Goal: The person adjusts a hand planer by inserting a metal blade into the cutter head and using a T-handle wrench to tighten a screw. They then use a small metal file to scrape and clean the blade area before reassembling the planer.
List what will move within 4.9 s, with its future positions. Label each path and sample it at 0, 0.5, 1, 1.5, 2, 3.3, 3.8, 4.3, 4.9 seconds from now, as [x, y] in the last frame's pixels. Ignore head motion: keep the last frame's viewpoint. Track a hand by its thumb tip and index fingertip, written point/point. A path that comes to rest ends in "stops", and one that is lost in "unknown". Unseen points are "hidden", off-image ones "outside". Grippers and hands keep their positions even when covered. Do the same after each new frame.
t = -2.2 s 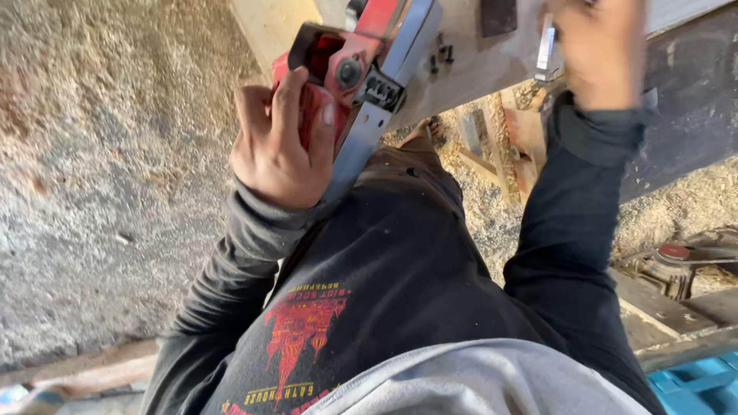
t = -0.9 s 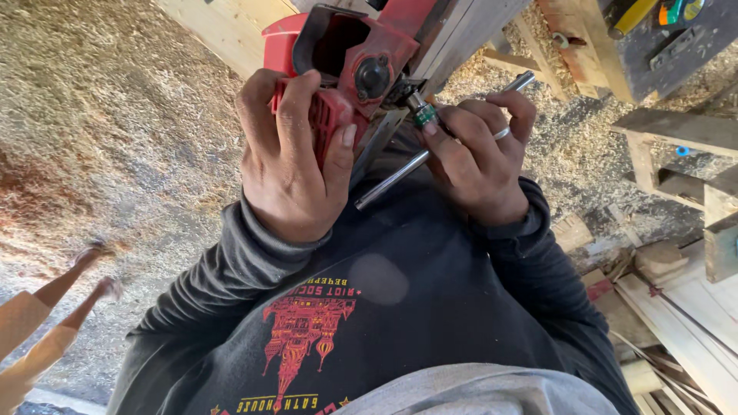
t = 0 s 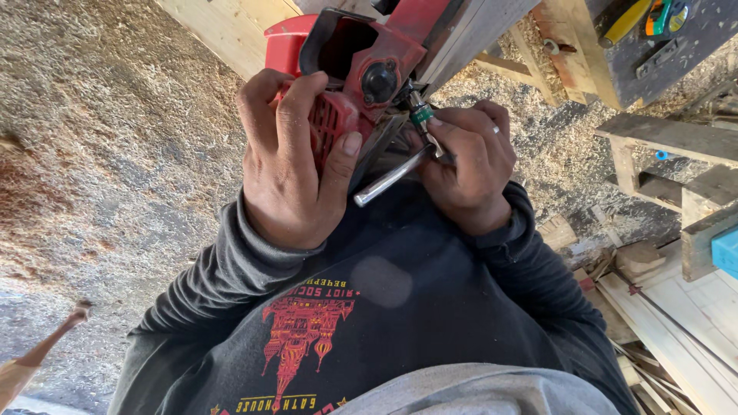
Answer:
T-handle socket wrench: [434, 145] [438, 142] [444, 149] [441, 143] [434, 147] [442, 135] [452, 127] [445, 135] [446, 131]
right hand: [406, 130]/[435, 124] [413, 130]/[443, 116] [428, 132]/[436, 140] [434, 131]/[422, 128] [403, 141]/[436, 124] [430, 128]/[432, 125] [432, 128]/[454, 116] [424, 133]/[438, 126] [424, 127]/[436, 124]

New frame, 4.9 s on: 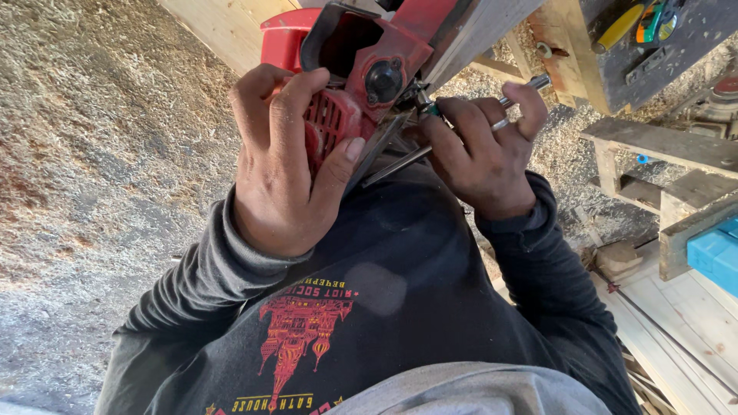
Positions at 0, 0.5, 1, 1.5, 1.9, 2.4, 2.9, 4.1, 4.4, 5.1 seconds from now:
red electric hand planer: [372, 76] [371, 76] [369, 76] [372, 71] [367, 70] [364, 78] [364, 78] [360, 68] [359, 70] [354, 78]
T-handle socket wrench: [445, 134] [446, 136] [449, 130] [464, 133] [467, 99] [456, 115] [453, 121] [460, 108] [458, 103] [452, 105]
right hand: [423, 129]/[436, 126] [395, 139]/[443, 115] [403, 130]/[447, 113] [427, 120]/[449, 115] [442, 93]/[457, 113] [407, 130]/[437, 102] [414, 104]/[446, 96] [430, 102]/[445, 90] [440, 89]/[441, 101] [408, 145]/[431, 101]

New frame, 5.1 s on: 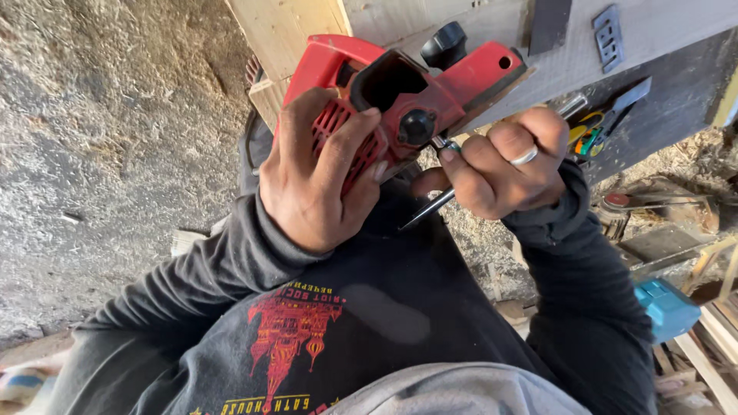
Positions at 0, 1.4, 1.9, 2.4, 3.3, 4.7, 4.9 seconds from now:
red electric hand planer: [398, 112] [400, 103] [410, 90] [381, 50] [409, 70] [414, 80] [416, 80]
T-handle socket wrench: [477, 165] [466, 174] [550, 166] outside outside hidden hidden
left hand: [373, 165]/[367, 108] [376, 154]/[342, 116] [378, 136]/[364, 73] [313, 68]/[283, 6] [327, 93]/[319, 49] [370, 52]/[351, 12] [378, 54]/[354, 13]
right hand: [420, 182]/[452, 153] [449, 131]/[461, 153] [501, 118]/[551, 100] outside [501, 64]/[510, 37] [495, 86]/[508, 46] [494, 86]/[507, 51]

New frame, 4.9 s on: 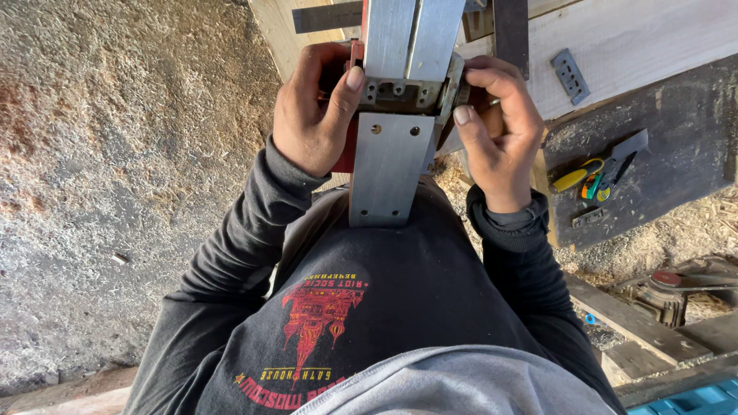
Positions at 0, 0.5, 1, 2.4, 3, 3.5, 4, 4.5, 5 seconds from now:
slotted metal planer blade: [570, 76] [570, 76] [570, 76] [573, 94] [569, 88] [569, 101] [449, 118] [406, 97] [410, 108]
left hand: [362, 76]/[349, 54] [383, 88]/[351, 44] [385, 89]/[349, 41] [364, 78]/[344, 55] [368, 81]/[348, 53] [370, 85]/[350, 57] [355, 84]/[350, 56] [379, 95]/[354, 43] [355, 119]/[368, 85]
right hand: [462, 108]/[470, 82] [461, 107]/[473, 77] [462, 107]/[472, 82] [572, 108]/[583, 110] [567, 95]/[586, 62] [570, 97]/[592, 80] [494, 127]/[504, 100] [450, 108]/[470, 91] [479, 123]/[475, 113]

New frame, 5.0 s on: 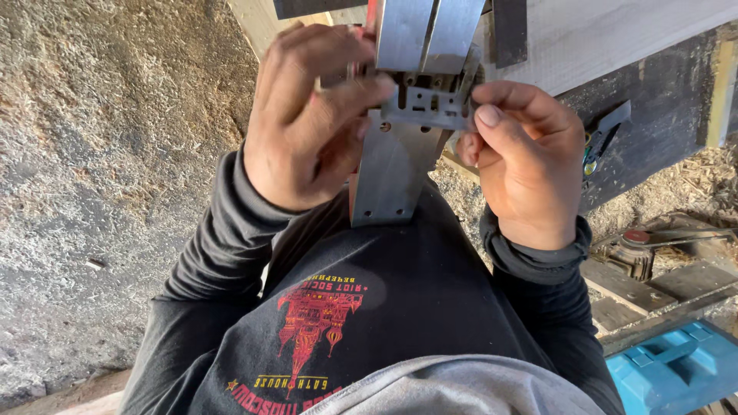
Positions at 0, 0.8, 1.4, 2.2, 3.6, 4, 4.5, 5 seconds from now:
slotted metal planer blade: [424, 106] [420, 88] [413, 89] [413, 83] [421, 82] [414, 84] [411, 87] [407, 89]
small dark bolt: hidden hidden hidden hidden hidden hidden [480, 107] [445, 93]
left hand: [355, 116]/[372, 79] [386, 86]/[382, 68] [364, 79]/[356, 36] [364, 80]/[352, 36] [359, 75]/[351, 27] [356, 82]/[350, 27] [363, 80]/[353, 28] [376, 86]/[356, 28]
right hand: [487, 112]/[481, 101] [450, 89]/[464, 84] [446, 86]/[485, 67] [448, 78]/[486, 66] [471, 95]/[474, 84] [476, 98]/[480, 87] [495, 104]/[508, 97] [454, 98]/[459, 96]

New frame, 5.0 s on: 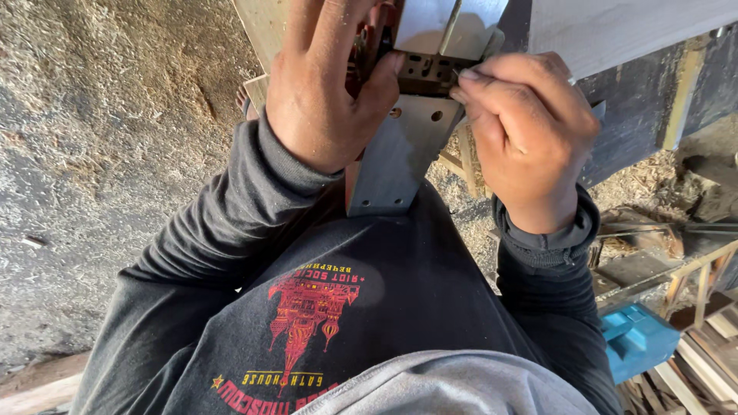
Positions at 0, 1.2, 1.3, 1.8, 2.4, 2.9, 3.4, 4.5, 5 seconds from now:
slotted metal planer blade: [427, 68] [420, 66] [420, 66] [411, 66] [422, 68] stops
left hand: [382, 63]/outside [367, 70]/outside [366, 70]/[367, 0] [371, 67]/outside [374, 69]/[366, 3] [369, 75]/[364, 3] [368, 70]/[365, 1] [366, 65]/[359, 4] [358, 66]/outside
right hand: [464, 82]/[473, 81] [452, 85]/[478, 75] [450, 82]/[485, 77] [435, 78]/[486, 63] [473, 84]/[467, 73] [445, 87]/[489, 84] [442, 101]/[481, 76] [429, 95]/[480, 73] [431, 95]/[467, 75]

